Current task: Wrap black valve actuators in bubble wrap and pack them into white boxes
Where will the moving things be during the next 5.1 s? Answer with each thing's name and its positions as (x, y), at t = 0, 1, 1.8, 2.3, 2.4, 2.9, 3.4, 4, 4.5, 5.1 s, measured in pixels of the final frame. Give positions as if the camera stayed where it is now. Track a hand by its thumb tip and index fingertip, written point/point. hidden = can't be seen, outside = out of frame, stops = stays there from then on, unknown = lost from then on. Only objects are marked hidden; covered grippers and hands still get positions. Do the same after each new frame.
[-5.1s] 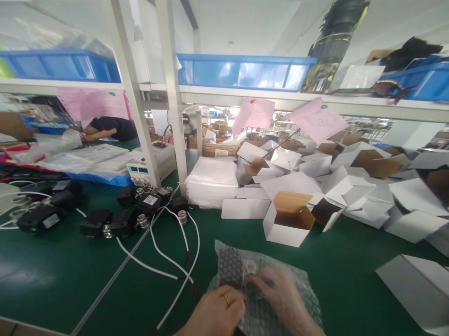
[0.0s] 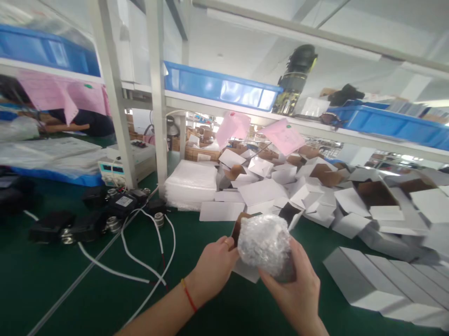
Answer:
black valve actuator with white cable: (267, 248) (204, 266) (202, 263) (198, 265) (203, 265) (209, 263) (214, 261) hidden hidden hidden
bubble wrap bag: (265, 245) (204, 265) (202, 263) (198, 265) (203, 265) (202, 270) (210, 258) hidden hidden hidden
white cardboard box: (246, 248) (190, 263) (200, 257) (198, 258) (196, 256) (202, 260) (207, 257) (200, 266) (197, 268) (204, 270)
left hand: (233, 254)/(237, 259) (176, 275)/(194, 268) (173, 273)/(192, 256) (178, 266)/(194, 256) (178, 267)/(194, 257) (180, 270)/(193, 252) (210, 278)/(221, 272) (182, 265)/(189, 253) (190, 280)/(209, 259) (178, 280)/(186, 247)
right hand: (268, 258)/(281, 235) (215, 280)/(207, 263) (222, 282)/(205, 265) (213, 277)/(204, 278) (230, 277)/(221, 274) (215, 262)/(207, 267) (226, 247)/(221, 239) (213, 291)/(200, 267) (210, 284)/(194, 267) (213, 288)/(205, 265)

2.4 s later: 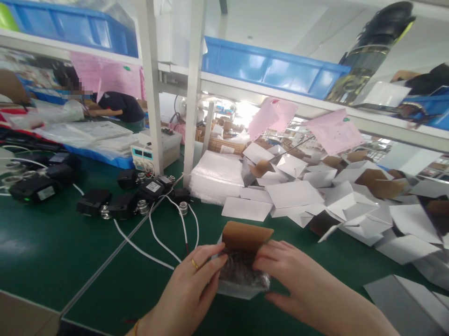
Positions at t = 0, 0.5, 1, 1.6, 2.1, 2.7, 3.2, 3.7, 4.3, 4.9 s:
black valve actuator with white cable: (240, 271) (244, 268) (247, 265) hidden hidden hidden hidden hidden hidden hidden
bubble wrap bag: (240, 271) (235, 273) (248, 264) hidden hidden hidden hidden hidden hidden hidden
white cardboard box: (241, 265) (240, 266) (244, 262) (241, 273) (234, 274) (240, 276) (361, 291) hidden hidden hidden
black valve actuator with white cable: (182, 198) (182, 198) (182, 198) (182, 198) (182, 198) (182, 198) (182, 198) (182, 198) (181, 200) (181, 207)
white cardboard box: (247, 205) (247, 205) (247, 205) (247, 205) (247, 205) (247, 205) (247, 205) (247, 205) (246, 214) (250, 216)
left hand: (212, 267)/(230, 260) (215, 271)/(230, 254) (244, 283)/(256, 279) (215, 265)/(223, 254) (220, 280)/(243, 263) (206, 275)/(215, 244) (190, 263)/(196, 257) (188, 267)/(194, 276) (187, 206)/(183, 194) (185, 213)/(179, 202)
right hand: (265, 287)/(256, 282) (245, 265)/(236, 267) (263, 253)/(252, 241) (245, 297)/(233, 269) (241, 288)/(226, 268) (243, 293)/(237, 267) (373, 300)/(383, 287) (249, 216)/(257, 198) (255, 215)/(251, 196) (252, 220)/(266, 211)

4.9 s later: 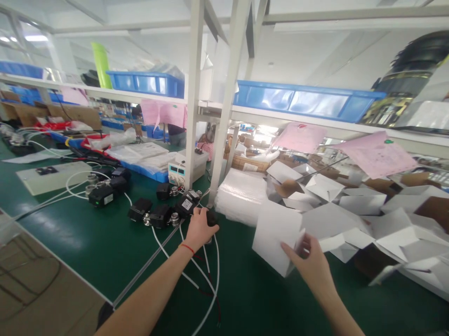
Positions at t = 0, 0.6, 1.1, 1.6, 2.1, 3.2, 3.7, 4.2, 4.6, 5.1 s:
black valve actuator with white cable: (209, 220) (226, 239) (238, 243) (241, 246) (231, 242) (237, 245) (223, 238) (234, 253) (228, 249) (233, 255)
left hand: (214, 227)/(209, 215) (230, 234)/(223, 226) (232, 237)/(234, 227) (229, 234)/(232, 230) (238, 250)/(229, 227) (239, 259)/(233, 226) (228, 229)/(222, 228) (237, 242)/(234, 236) unknown
right hand: (283, 242)/(297, 234) (229, 247)/(229, 239) (244, 247)/(239, 247) unknown

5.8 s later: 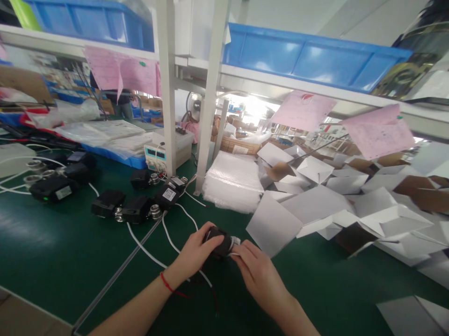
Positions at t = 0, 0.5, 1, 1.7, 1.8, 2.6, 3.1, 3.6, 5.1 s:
black valve actuator with white cable: (221, 244) (216, 248) (220, 248) (259, 249) (268, 249) (274, 303) (262, 289) (253, 278) hidden
bubble wrap bag: (234, 172) (234, 172) (234, 172) (244, 176) (243, 186) (211, 259) (235, 274) (268, 300) (284, 310)
left hand: (222, 236)/(219, 239) (216, 227)/(213, 248) (218, 223)/(213, 253) (231, 191)/(231, 199) (235, 210)/(236, 216) (259, 291)/(261, 307) outside outside (248, 329)/(260, 335)
right hand: (238, 255)/(229, 260) (240, 259)/(229, 238) (237, 260)/(231, 249) (273, 264)/(262, 258) (284, 267)/(273, 258) (283, 318)/(275, 305) unknown

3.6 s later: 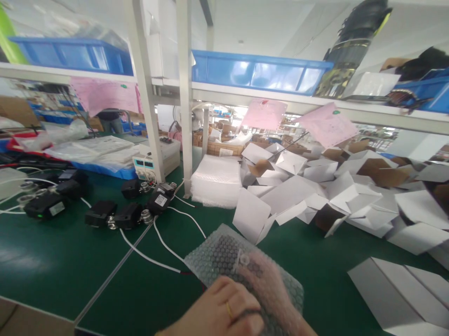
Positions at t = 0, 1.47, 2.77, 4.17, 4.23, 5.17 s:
black valve actuator with white cable: (232, 259) hidden (227, 267) (216, 263) (223, 262) (310, 254)
white cardboard box: (254, 217) (254, 217) (254, 217) (254, 217) (254, 217) (258, 235)
bubble wrap bag: (242, 273) (254, 278) (244, 279) (224, 265) (228, 261) (319, 255)
left hand: (247, 323)/(253, 307) (223, 295)/(234, 300) (233, 268)/(228, 262) (221, 265)/(211, 245) (226, 266)/(213, 244) (247, 238)/(252, 243)

